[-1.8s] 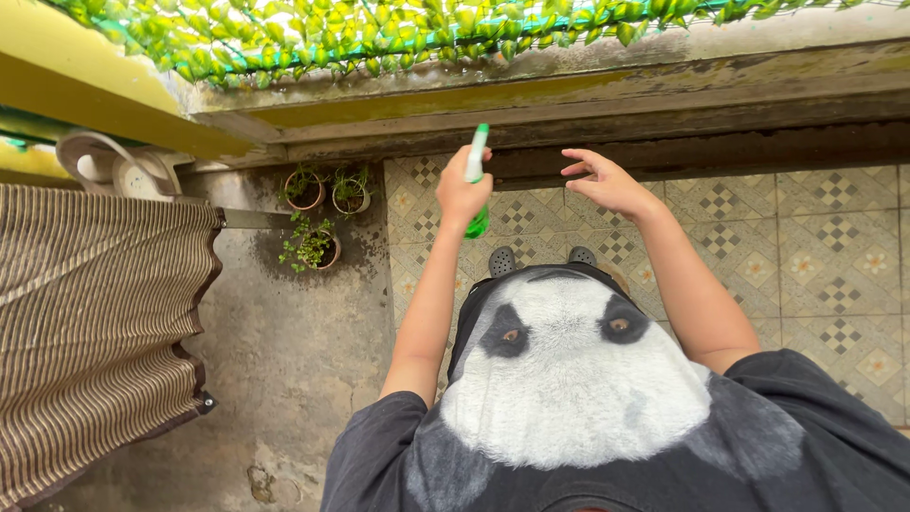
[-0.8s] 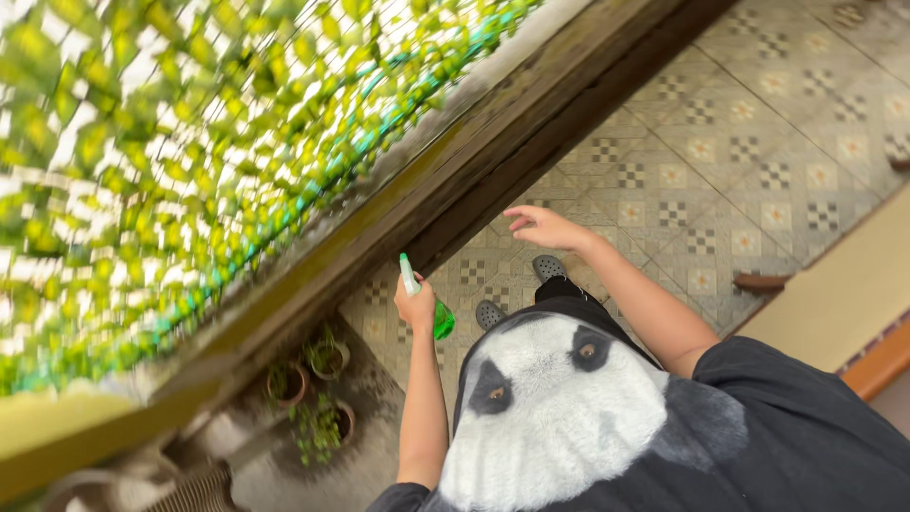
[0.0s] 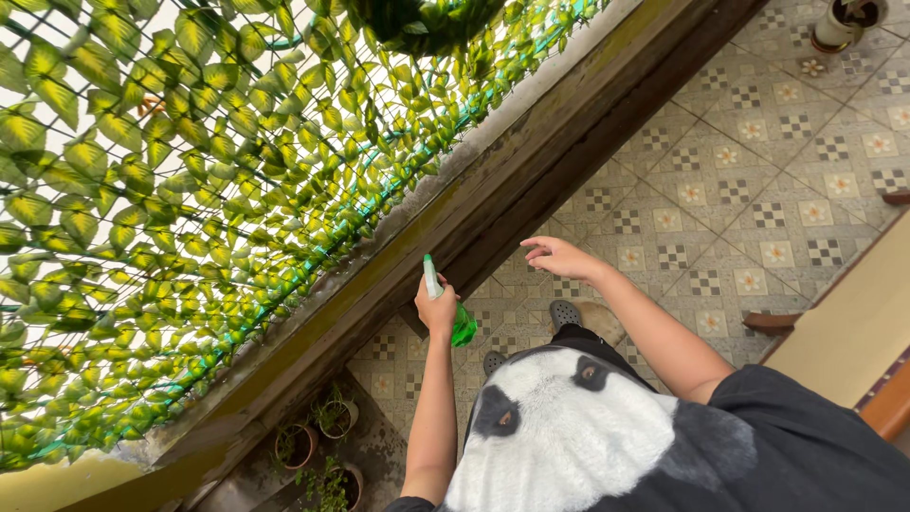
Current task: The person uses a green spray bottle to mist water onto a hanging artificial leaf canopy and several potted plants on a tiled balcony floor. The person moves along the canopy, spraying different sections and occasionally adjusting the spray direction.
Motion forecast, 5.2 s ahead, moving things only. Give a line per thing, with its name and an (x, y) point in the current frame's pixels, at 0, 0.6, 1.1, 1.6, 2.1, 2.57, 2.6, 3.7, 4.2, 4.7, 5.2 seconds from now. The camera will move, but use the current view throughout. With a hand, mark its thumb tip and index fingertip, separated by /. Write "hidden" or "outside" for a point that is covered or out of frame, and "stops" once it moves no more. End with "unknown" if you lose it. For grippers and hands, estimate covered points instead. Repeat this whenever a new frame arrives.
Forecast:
green spray bottle with white trigger head: (448, 304) (422, 318) (372, 358) (364, 412) (393, 401) (431, 339) (436, 334) (551, 192) (542, 176) (497, 182) (476, 204)
left hand: (447, 285)/(445, 280) (418, 306)/(413, 292) (359, 341)/(353, 338) (355, 402)/(348, 395) (381, 389)/(379, 384) (432, 314)/(414, 307) (437, 310)/(416, 301) (450, 285)/(441, 276) (442, 284)/(434, 277) (443, 293)/(436, 287) (444, 302)/(437, 296)
right hand: (533, 263)/(523, 244) (526, 266)/(514, 250) (486, 268)/(471, 254) (442, 304)/(427, 293) (461, 309)/(444, 297) (456, 346)/(428, 298) (454, 347)/(426, 297) (539, 183)/(535, 171) (529, 165)/(528, 157) (483, 175)/(476, 166) (461, 195)/(457, 192)

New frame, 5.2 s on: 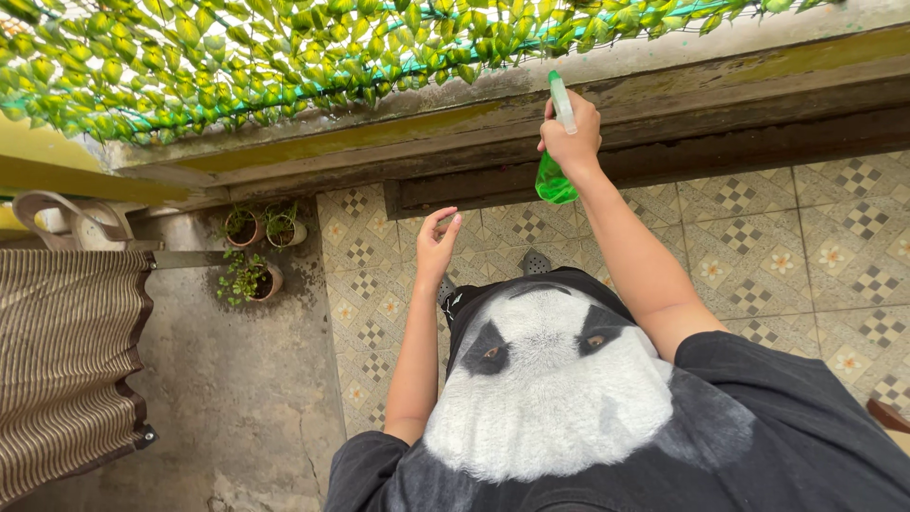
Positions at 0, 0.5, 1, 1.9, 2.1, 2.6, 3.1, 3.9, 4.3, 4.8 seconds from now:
green spray bottle with white trigger head: (557, 145) (534, 156) (518, 154) (526, 194) (549, 199) (586, 198) (596, 200) (607, 206) (609, 212) (610, 204)
left hand: (459, 220)/(455, 209) (457, 224)/(453, 214) (462, 229)/(457, 219) (467, 212)/(468, 206) (487, 200)/(487, 193) (493, 195)/(493, 189) (482, 201)/(482, 195) (482, 195)/(482, 189) (491, 179)/(493, 173) (487, 176)/(488, 171)
right hand: (549, 125)/(548, 119) (520, 137)/(512, 137) (509, 138)/(500, 135) (512, 177)/(508, 170) (536, 182)/(533, 176) (582, 187)/(584, 166) (595, 178)/(596, 171) (609, 181)/(609, 178) (610, 190)/(613, 184) (613, 183)/(615, 176)

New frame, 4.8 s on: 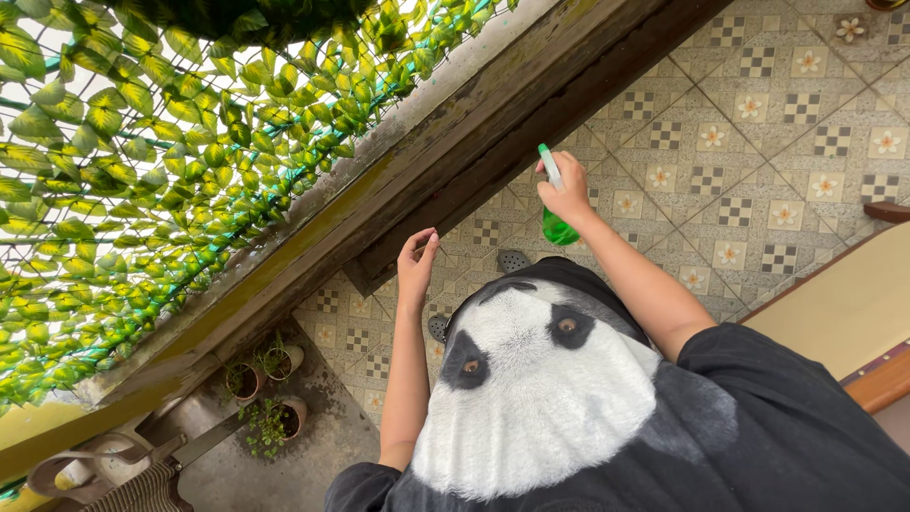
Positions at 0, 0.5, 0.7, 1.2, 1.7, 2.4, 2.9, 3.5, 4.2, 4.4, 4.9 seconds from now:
green spray bottle with white trigger head: (556, 199) (550, 210) (549, 215) (544, 213) (544, 212) (531, 217) (522, 225) (491, 237) (439, 276) (436, 289) (399, 338)
left hand: (435, 238)/(434, 231) (434, 240)/(434, 233) (431, 241)/(430, 233) (421, 255)/(420, 247) (434, 270)/(431, 262) (445, 276)/(439, 269) (443, 282)/(436, 276) (444, 290)/(433, 282) (467, 269)/(406, 269) (446, 277)/(411, 275) (395, 330)/(365, 323)
right hand: (547, 181)/(546, 173) (538, 191)/(532, 184) (534, 194)/(532, 190) (534, 196)/(530, 188) (532, 189)/(529, 186) (511, 205)/(502, 199) (500, 215)/(492, 213) (469, 237)/(459, 236) (442, 292)/(416, 278) (451, 305)/(410, 282) (464, 272)/(435, 239)

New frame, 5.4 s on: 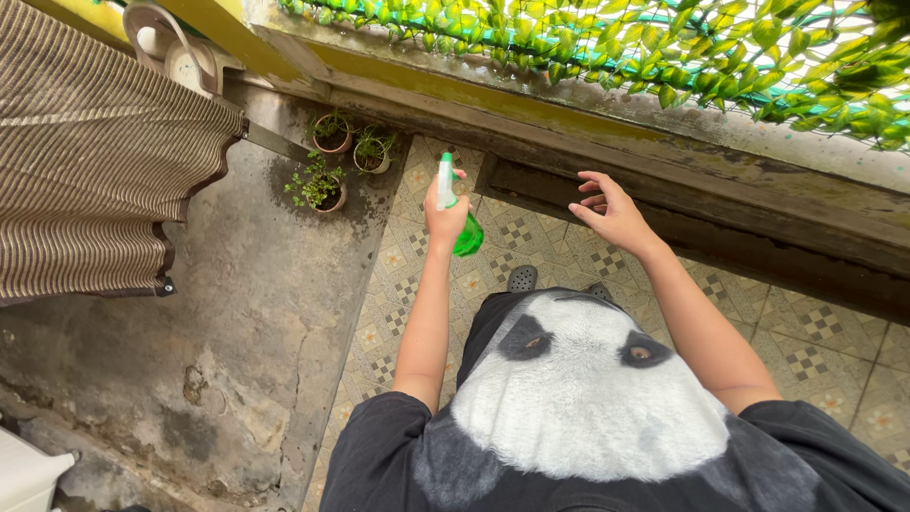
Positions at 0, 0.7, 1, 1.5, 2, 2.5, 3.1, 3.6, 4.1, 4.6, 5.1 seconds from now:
green spray bottle with white trigger head: (458, 209) (514, 172) (538, 150) (599, 144) (683, 165) (760, 168) (734, 151) (690, 140) (633, 189) (593, 206) (558, 218)
left hand: (461, 199)/(461, 179) (522, 164)/(527, 138) (552, 138)/(554, 119) (619, 134)/(633, 109) (709, 155)/(738, 115) (787, 157)/(807, 129) (757, 131)/(763, 117) (709, 123)/(717, 102) (649, 174)/(653, 166) (608, 188)/(609, 182) (566, 205)/(573, 188)
right hand: (573, 210)/(579, 176) (601, 192)/(608, 167) (621, 143)/(632, 112) (663, 137)/(682, 104) (737, 177)/(756, 149) (790, 200)/(802, 174) (781, 206)/(789, 182) (745, 194)/(752, 173) (712, 193)/(718, 173) (673, 198)/(676, 181) (649, 211)/(651, 195)

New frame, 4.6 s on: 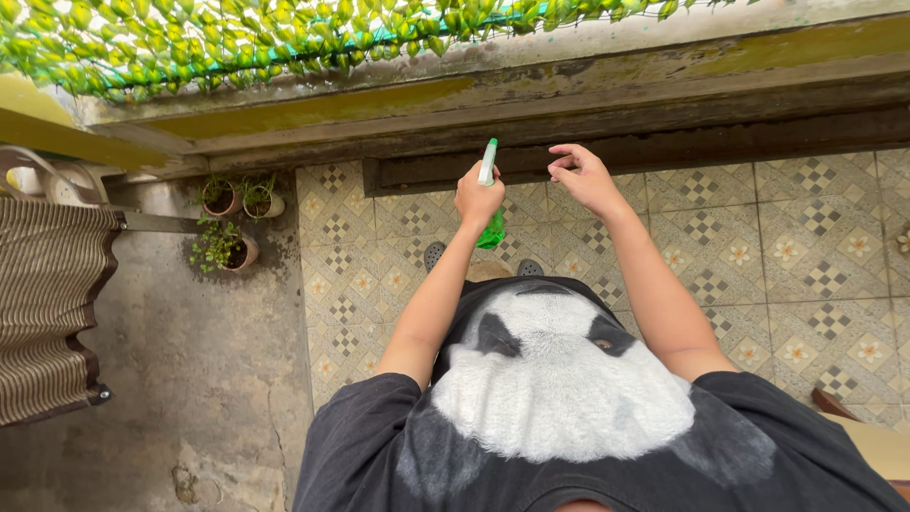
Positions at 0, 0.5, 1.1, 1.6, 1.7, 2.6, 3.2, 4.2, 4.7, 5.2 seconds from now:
green spray bottle with white trigger head: (489, 199) (463, 221) (434, 232) (417, 235) (415, 235) (487, 200) (560, 184) (554, 173) (537, 168) (484, 166)
left hand: (495, 178)/(495, 173) (465, 207)/(465, 188) (432, 216)/(431, 207) (417, 220)/(411, 205) (413, 220)/(409, 206) (508, 170)/(484, 157) (495, 202)/(470, 169) (433, 200)/(430, 196) (429, 207)/(428, 202) (407, 218)/(406, 214)
right hand: (552, 169)/(551, 152) (537, 189)/(534, 173) (531, 195)/(528, 180) (509, 196)/(505, 182) (504, 196)/(501, 182) (480, 223)/(476, 162) (545, 180)/(555, 165) (538, 172)/(536, 149) (517, 166)/(517, 154) (468, 165)/(462, 147)

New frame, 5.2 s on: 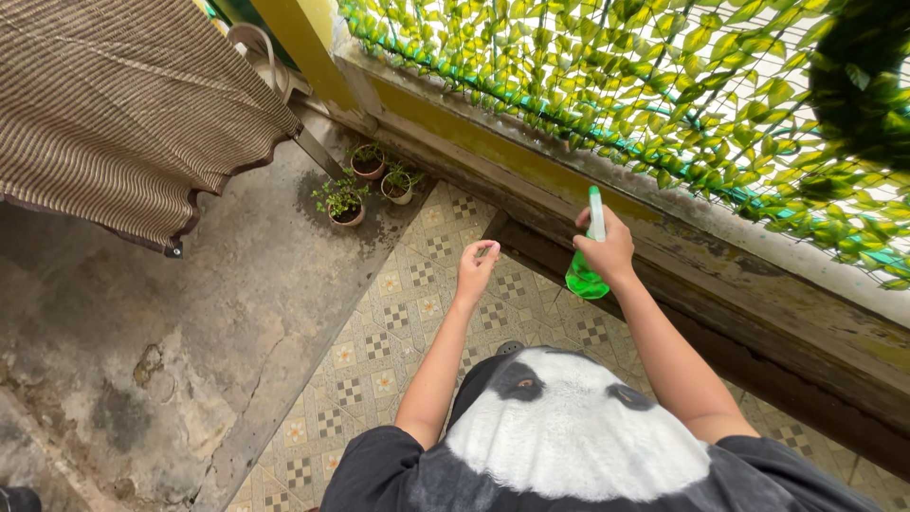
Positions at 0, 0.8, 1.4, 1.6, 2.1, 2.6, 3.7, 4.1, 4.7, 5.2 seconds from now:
green spray bottle with white trigger head: (590, 249) (544, 242) (579, 265) (587, 270) (595, 275) (605, 280) (626, 288) (634, 293) (640, 300) (638, 305)
left hand: (496, 247)/(495, 244) (474, 250)/(474, 247) (495, 256)/(495, 254) (500, 256)/(500, 253) (508, 258)/(508, 254) (514, 257)/(514, 254) (532, 253)/(533, 249) (538, 254)/(538, 250) (544, 255)/(544, 251) (545, 253)/(546, 250)
right hand: (578, 240)/(583, 223) (529, 235)/(532, 221) (569, 254)/(574, 239) (576, 255)/(582, 245) (586, 262)/(592, 247) (595, 264)/(602, 253) (618, 271)/(625, 260) (628, 277)/(634, 266) (636, 285)/(644, 271) (636, 285)/(641, 279)

